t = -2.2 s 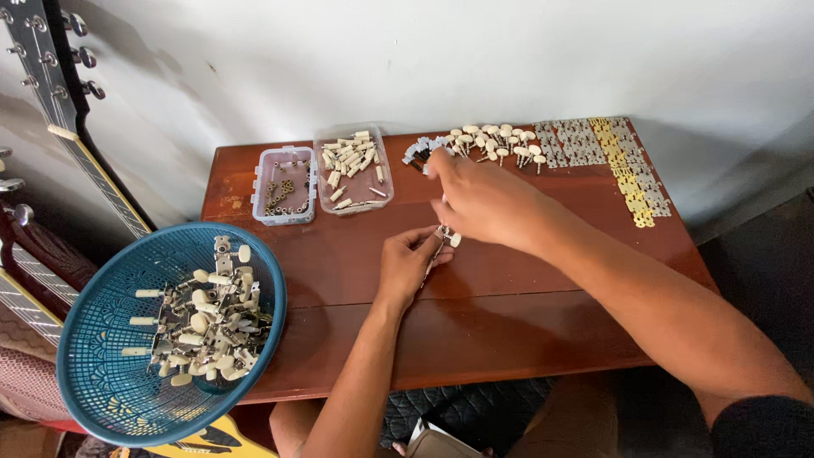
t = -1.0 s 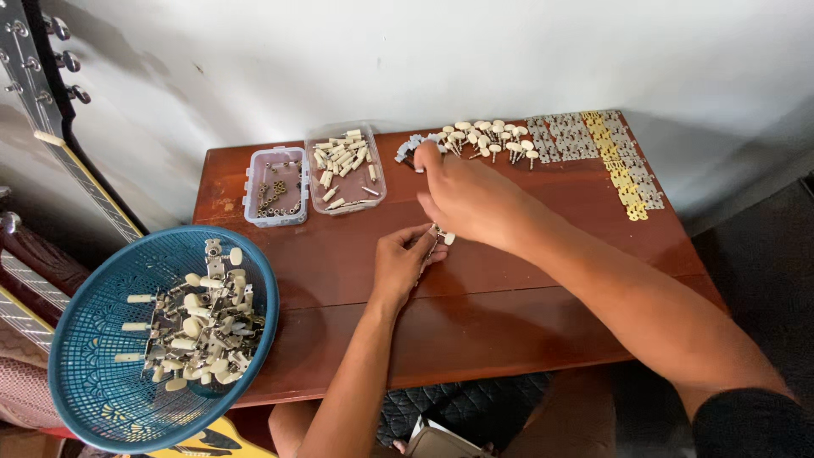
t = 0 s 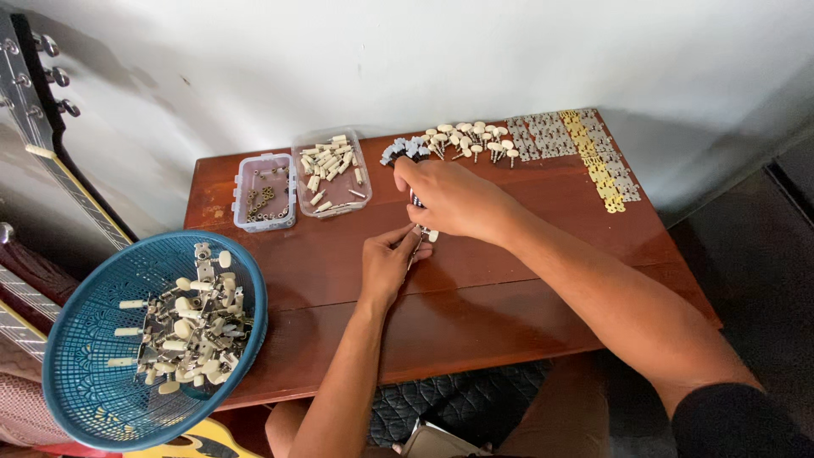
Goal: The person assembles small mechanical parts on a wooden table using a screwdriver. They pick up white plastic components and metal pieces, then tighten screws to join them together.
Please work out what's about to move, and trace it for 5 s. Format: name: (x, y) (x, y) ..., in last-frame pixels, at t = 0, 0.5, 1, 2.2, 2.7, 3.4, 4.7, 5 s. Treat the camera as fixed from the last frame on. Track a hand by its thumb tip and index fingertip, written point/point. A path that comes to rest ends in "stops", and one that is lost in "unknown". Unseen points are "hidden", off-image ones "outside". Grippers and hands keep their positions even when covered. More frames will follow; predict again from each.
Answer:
red and white screwdriver: (417, 202) (472, 188) (469, 208) (471, 217) stops
metal guitar tuner plate assembly: (417, 246) (415, 243) (418, 242) (403, 230) (406, 229) (411, 231) (410, 240) (411, 243)
tuning key with cream knob: hidden hidden hidden (495, 147) (493, 150) (424, 230) hidden hidden
left hand: (419, 230)/(418, 225) (417, 229)/(414, 223) (419, 233)/(416, 228) (405, 231)/(399, 211) (410, 239)/(397, 212) (414, 241)/(402, 212) (405, 231)/(405, 222) (405, 234)/(405, 225)
right hand: (414, 211)/(407, 187) (469, 190)/(471, 174) (466, 214)/(469, 197) (492, 155)/(501, 144) (489, 150)/(487, 143) (417, 232)/(410, 227) (414, 245)/(416, 242) (411, 238)/(417, 240)

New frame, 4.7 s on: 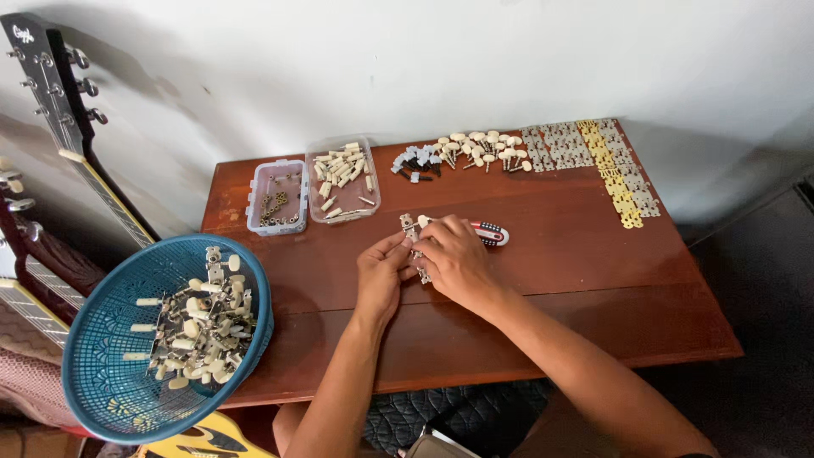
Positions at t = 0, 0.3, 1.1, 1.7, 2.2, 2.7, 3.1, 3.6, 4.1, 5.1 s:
metal guitar tuner plate assembly: (416, 249) (417, 252) (403, 246) (401, 236) (416, 239) (430, 249) (423, 253) (427, 263) (427, 260) (427, 255)
tuning key with cream knob: hidden hidden (417, 244) (412, 229) (429, 240) (443, 253) stops
white plastic string post: hidden hidden hidden (342, 150) (436, 231) hidden hidden hidden hidden hidden
left hand: (411, 240)/(411, 230) (411, 243)/(412, 234) (408, 241)/(401, 226) (408, 241)/(394, 221) (419, 249)/(410, 230) (434, 260)/(425, 239) (433, 258)/(427, 241) (428, 266)/(423, 250) (432, 267)/(434, 262) (435, 261)/(432, 247)
right hand: (418, 255)/(420, 252) (416, 248)/(421, 250) (365, 187)/(356, 190) (345, 161)/(331, 149) (434, 232)/(434, 222) (430, 235)/(428, 236) (434, 251)/(427, 248) (355, 202)/(354, 197) (303, 211)/(301, 210) (433, 252)/(434, 250)

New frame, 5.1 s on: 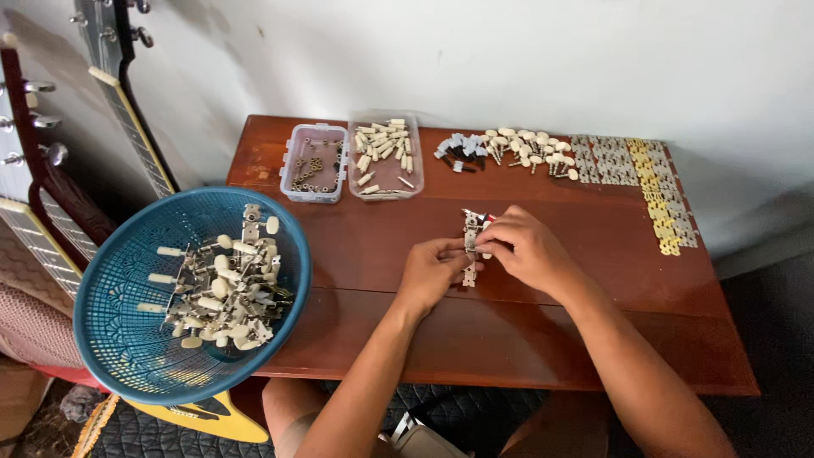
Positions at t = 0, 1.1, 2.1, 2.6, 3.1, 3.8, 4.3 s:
metal guitar tuner plate assembly: (471, 251) (472, 252) (470, 252) (470, 250) (480, 253) (472, 260) (476, 268)
right hand: (478, 248)/(480, 246) (478, 248)/(476, 244) (475, 243)/(469, 240) (503, 230)/(497, 221) (488, 256)/(483, 248) (509, 237)/(504, 233) (335, 164)/(339, 168)

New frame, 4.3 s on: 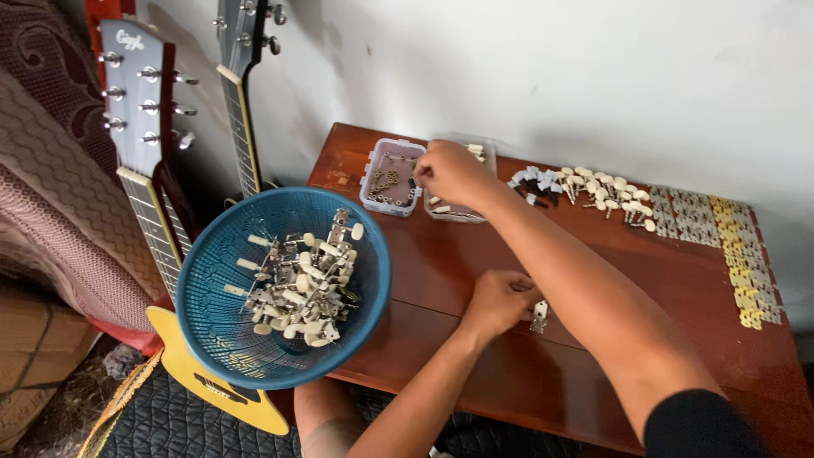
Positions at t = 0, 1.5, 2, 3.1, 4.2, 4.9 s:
red and white screwdriver: (573, 267) (573, 267) (573, 267) (573, 267) (613, 265) (628, 275)
small metal screw: hidden (405, 169) (552, 288) (550, 289) hidden hidden
left hand: (542, 290)/(536, 285) (545, 292)/(536, 288) (553, 295)/(545, 286) (559, 300)/(551, 288) stops
right hand: (421, 184)/(423, 189) (410, 177)/(407, 176) (560, 292)/(560, 284) (562, 286)/(545, 276) (624, 280)/(636, 259) (662, 263)/(659, 250)

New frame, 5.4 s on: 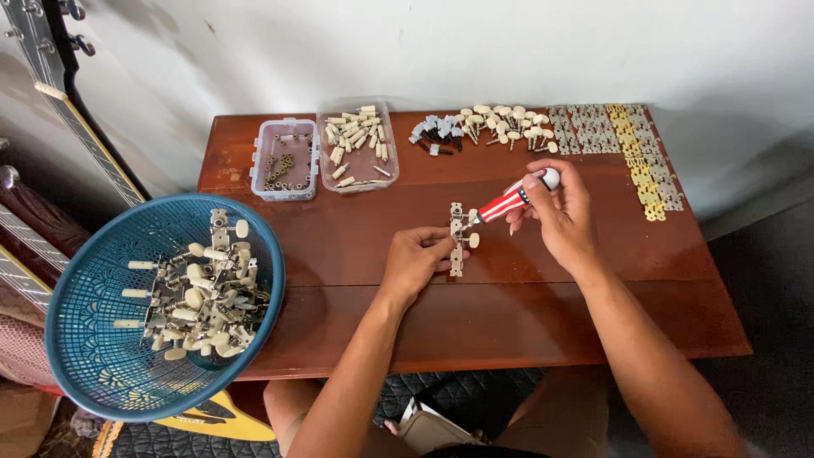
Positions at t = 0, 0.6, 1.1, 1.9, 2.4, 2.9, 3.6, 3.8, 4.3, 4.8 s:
red and white screwdriver: (511, 198) (463, 218) (462, 218) (462, 221) (462, 213) (463, 207) (461, 214) (465, 210) (463, 220) (466, 209)
right hand: (533, 179)/(532, 166) (454, 220)/(453, 200) (463, 226)/(454, 205) (451, 207)/(485, 199) (467, 221)/(467, 191) (449, 210)/(460, 176) (467, 221)/(459, 184) (446, 208)/(467, 179) (454, 203)/(470, 180) (465, 215)/(462, 177)

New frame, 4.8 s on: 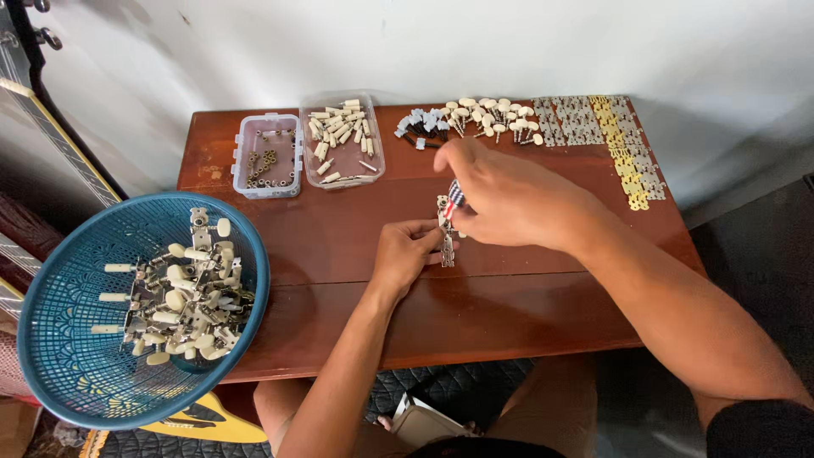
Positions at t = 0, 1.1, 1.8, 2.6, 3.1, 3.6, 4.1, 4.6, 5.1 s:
red and white screwdriver: (454, 200) (450, 214) (454, 203) (453, 199) (454, 204) (451, 200) (458, 203) (485, 202) (503, 212)
metal guitar tuner plate assembly: (445, 233) (447, 237) (447, 234) (447, 238) (446, 234) (449, 238) (452, 233) (448, 227) (434, 219)
left hand: (452, 230)/(449, 220) (453, 231)/(450, 222) (453, 231)/(451, 222) (453, 230)/(449, 221) (452, 233)/(450, 222) (455, 233)/(452, 221) (459, 234)/(453, 223) (456, 229)/(451, 218) (437, 218)/(435, 212)
right hand: (454, 206)/(450, 168) (434, 201)/(456, 159) (449, 211)/(452, 165) (445, 203)/(467, 191) (453, 206)/(459, 196) (445, 205)/(461, 192) (459, 214)/(466, 193) (477, 206)/(481, 186) (509, 222)/(514, 201)

